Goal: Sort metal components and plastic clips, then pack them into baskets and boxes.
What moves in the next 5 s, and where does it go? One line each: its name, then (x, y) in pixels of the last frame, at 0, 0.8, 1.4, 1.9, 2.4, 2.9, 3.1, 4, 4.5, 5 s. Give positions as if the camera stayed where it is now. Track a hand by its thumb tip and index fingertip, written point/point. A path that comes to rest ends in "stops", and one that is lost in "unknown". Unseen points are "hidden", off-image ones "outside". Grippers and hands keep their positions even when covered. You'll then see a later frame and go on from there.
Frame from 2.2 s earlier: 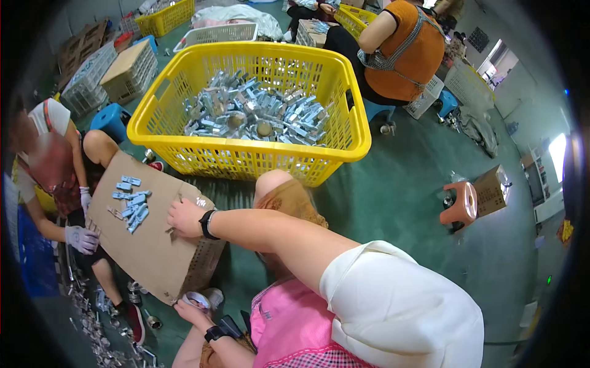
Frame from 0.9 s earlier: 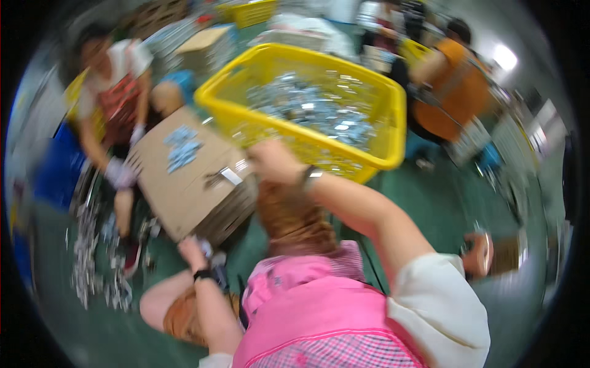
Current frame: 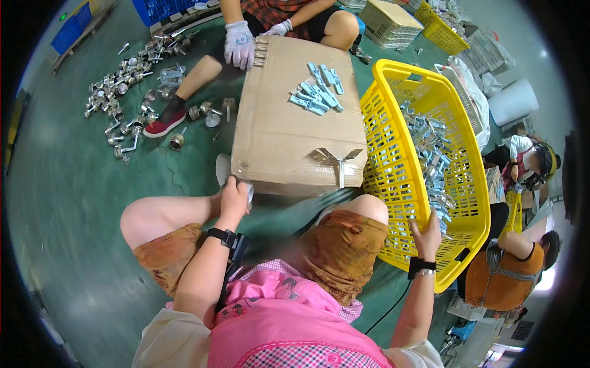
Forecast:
roll of clear tape: (247, 192) (243, 197) (226, 198) (231, 193) (230, 191) (232, 192) (231, 192) (244, 189) stops
left hand: (240, 183)/(240, 184) (235, 187)/(238, 186) (221, 182)/(224, 183) (226, 177)/(228, 180) (225, 174)/(226, 179) (225, 176)/(228, 181) (224, 176)/(227, 180) (242, 184)/(240, 183) stops
right hand: (416, 220)/(431, 211) (405, 181)/(411, 179) (399, 181)/(405, 179) (401, 180)/(406, 179) (399, 178)/(405, 179) (400, 179)/(406, 179) (401, 182)/(407, 181) (410, 180)/(413, 177) stops

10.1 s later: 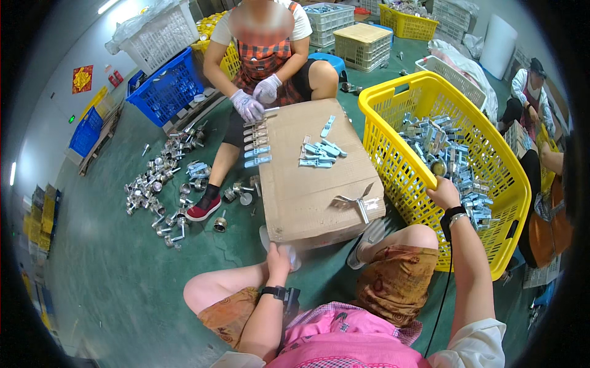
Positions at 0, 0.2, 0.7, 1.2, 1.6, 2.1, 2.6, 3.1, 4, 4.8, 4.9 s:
Y-shaped metal tool: (360, 203) (360, 203) (360, 203) (360, 203) (360, 203) (360, 203) (360, 203) (359, 202) (356, 195) stops
right hand: (430, 189)/(435, 185) (430, 189)/(435, 185) (429, 189)/(435, 185) (430, 189)/(435, 184) (431, 189)/(435, 183) (431, 189)/(435, 183) (433, 192)/(439, 184) (360, 203)/(368, 181) (354, 197)/(357, 188) stops

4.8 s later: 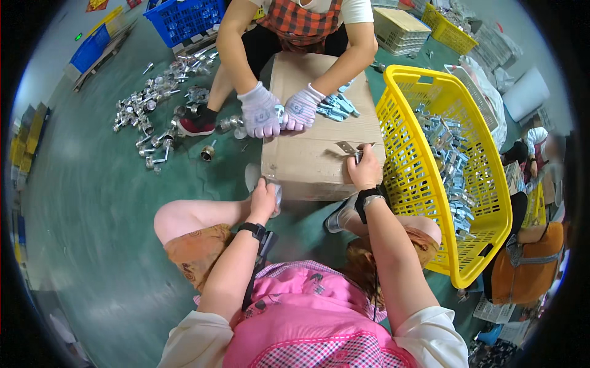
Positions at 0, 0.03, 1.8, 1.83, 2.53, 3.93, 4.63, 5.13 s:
roll of clear tape: (275, 194) (275, 194) (271, 207) (271, 207) (275, 196) (275, 194) (270, 197) (259, 271)
left hand: (270, 184)/(270, 186) (270, 184)/(270, 186) (269, 202)/(262, 193) (270, 199)/(262, 191) (273, 185)/(269, 172) (272, 185)/(275, 179) (268, 186)/(263, 177) (255, 288)/(245, 236)

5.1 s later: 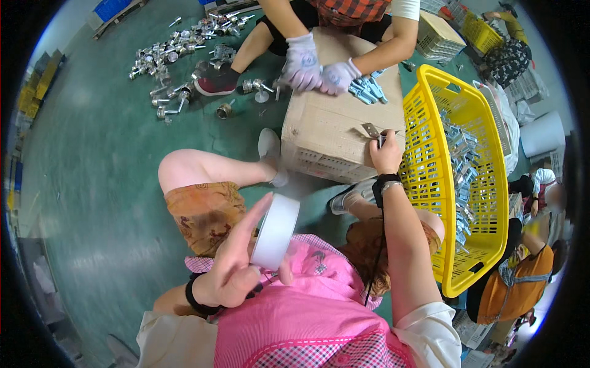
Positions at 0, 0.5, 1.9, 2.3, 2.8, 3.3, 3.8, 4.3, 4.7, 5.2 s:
roll of clear tape: (275, 231) (283, 214) (289, 217) (285, 222) (280, 214) (280, 212) (281, 210) (284, 205) (289, 187) (318, 86)
Y-shaped metal tool: (380, 138) (387, 140) (299, 191) (308, 187) (395, 135) (395, 143) (389, 141) (385, 144) (381, 139) (381, 144)
left hand: (267, 250)/(266, 191) (288, 196)/(278, 186) (293, 195)/(294, 198) (294, 201)/(295, 204) (288, 199)/(287, 201) (288, 198)/(286, 199) (289, 198)/(288, 198) (290, 194)/(289, 195) (291, 171)/(291, 172) (327, 59)/(327, 63)
right hand: (377, 140)/(384, 135) (381, 144)/(387, 138) (301, 187)/(294, 177) (314, 192)/(307, 179) (391, 144)/(398, 136) (399, 147)/(399, 141) (394, 145)/(395, 140) (387, 148)/(389, 146) (384, 141)/(385, 140) (382, 149)/(385, 145)

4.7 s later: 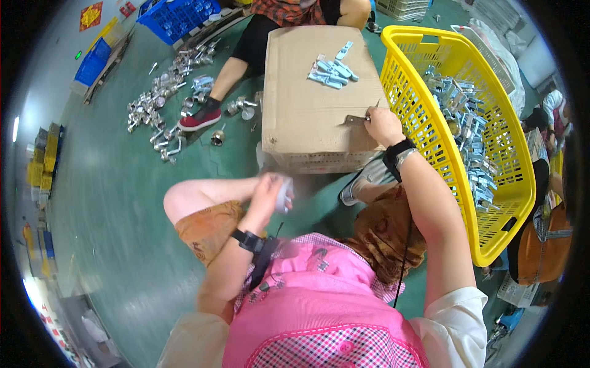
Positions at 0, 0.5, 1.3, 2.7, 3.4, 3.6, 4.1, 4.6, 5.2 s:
roll of clear tape: (283, 194) (263, 97) (274, 77) (282, 69) (195, 55) (223, 145) (272, 204) (277, 198) (283, 168)
left hand: (280, 179)/(282, 180) (260, 68)/(266, 71) (270, 60)/(277, 72) (277, 51)/(284, 63) (145, 84)/(211, 71) (206, 158)/(233, 161) (269, 195)/(278, 210) (275, 184)/(283, 200) (283, 160)/(276, 154)

